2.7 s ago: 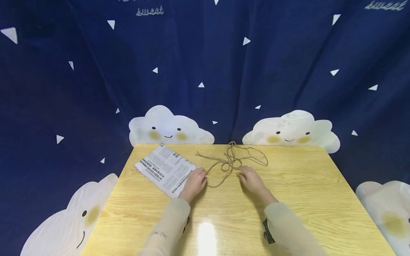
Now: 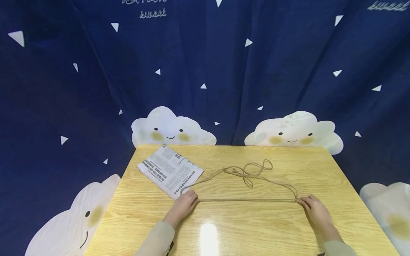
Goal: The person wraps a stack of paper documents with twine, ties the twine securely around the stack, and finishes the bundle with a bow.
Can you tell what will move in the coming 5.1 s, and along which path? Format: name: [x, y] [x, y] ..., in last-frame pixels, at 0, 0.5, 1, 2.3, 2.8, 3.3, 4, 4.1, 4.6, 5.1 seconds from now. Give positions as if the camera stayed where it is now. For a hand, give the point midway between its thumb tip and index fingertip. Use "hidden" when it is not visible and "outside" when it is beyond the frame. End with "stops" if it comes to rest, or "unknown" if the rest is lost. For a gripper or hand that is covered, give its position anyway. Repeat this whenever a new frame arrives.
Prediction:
brown twine: [246, 200] [247, 205] [247, 205] [246, 205] [247, 205] [246, 205] [245, 206] [245, 207] [259, 210] [277, 210]
left hand: [200, 200] [197, 204] [202, 203] [208, 171] [185, 180] [181, 187] [217, 181] [217, 184] [206, 186] [194, 190]
right hand: [301, 201] [312, 206] [307, 207] [290, 188] [326, 182] [324, 193] [259, 204] [259, 205] [273, 208] [296, 202]

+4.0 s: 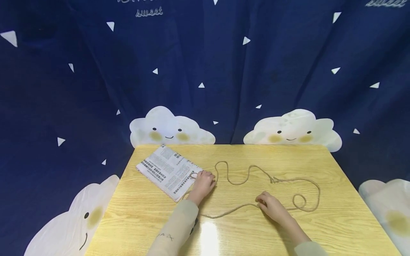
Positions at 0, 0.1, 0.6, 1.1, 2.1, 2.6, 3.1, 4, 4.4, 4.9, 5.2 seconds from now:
brown twine: [245, 205] [245, 205] [259, 209] [276, 208] [268, 223] [263, 207] [259, 195] [257, 196] [256, 196] stops
left hand: [217, 180] [216, 183] [205, 185] [193, 189] [212, 215] [210, 190] [210, 187] [214, 176] [195, 175] [184, 186] [204, 188]
right hand: [259, 203] [258, 204] [272, 207] [295, 200] [283, 203] [294, 199] [299, 198] [298, 199] [298, 199] [298, 199] [288, 198]

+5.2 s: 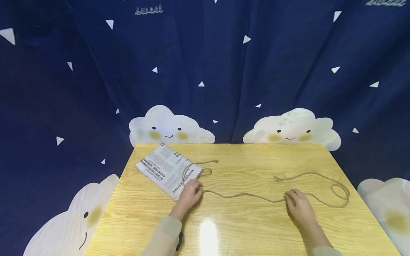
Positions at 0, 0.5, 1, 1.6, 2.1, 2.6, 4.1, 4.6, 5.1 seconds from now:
brown twine: [253, 196] [250, 195] [251, 191] [251, 191] [251, 191] [251, 191] [247, 191] stops
left hand: [204, 187] [211, 191] [216, 190] [183, 177] [169, 188] [168, 188] [168, 188] [162, 193] [158, 198]
right hand: [288, 197] [283, 200] [287, 194] [270, 187] [224, 183] [197, 185] [203, 180] [197, 177] [193, 176]

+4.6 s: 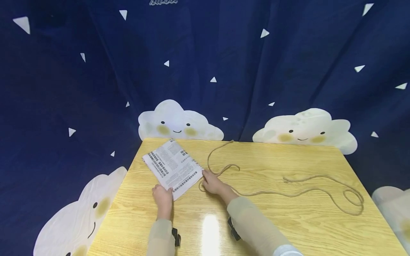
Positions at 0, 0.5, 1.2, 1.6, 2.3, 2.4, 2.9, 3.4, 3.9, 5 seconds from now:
stack of folded newspapers: [174, 168] [172, 171] [174, 169] [172, 165] [176, 163] [176, 164] [185, 162] [214, 164] [249, 173] [264, 186]
left hand: [169, 188] [165, 193] [166, 194] [166, 189] [172, 184] [171, 184] [173, 181] [199, 181] [231, 188] [247, 198]
right hand: [204, 175] [200, 174] [201, 174] [194, 172] [194, 167] [196, 167] [212, 171] [241, 179] [275, 196] [292, 211]

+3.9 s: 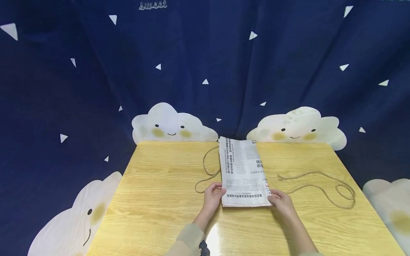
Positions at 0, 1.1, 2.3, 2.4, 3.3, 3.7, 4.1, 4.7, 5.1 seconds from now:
brown twine: [288, 193] [288, 193] [288, 193] [288, 193] [272, 184] [261, 180] stops
stack of folded newspapers: [243, 172] [259, 184] [257, 191] [257, 192] [240, 183] [231, 179] stops
left hand: [226, 187] [242, 197] [237, 205] [238, 199] [223, 189] [214, 185] [213, 184] [214, 184] [211, 181]
right hand: [270, 193] [287, 207] [286, 212] [284, 206] [260, 191] [250, 187] [248, 186] [251, 187] [252, 187]

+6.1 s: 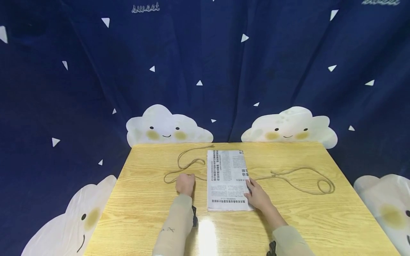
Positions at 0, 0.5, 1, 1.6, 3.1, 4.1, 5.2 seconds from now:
brown twine: [201, 178] [201, 182] [202, 185] [210, 160] [218, 174] [219, 174] [228, 173]
left hand: [193, 180] [192, 181] [195, 179] [218, 162] [216, 176] [214, 182] [214, 182]

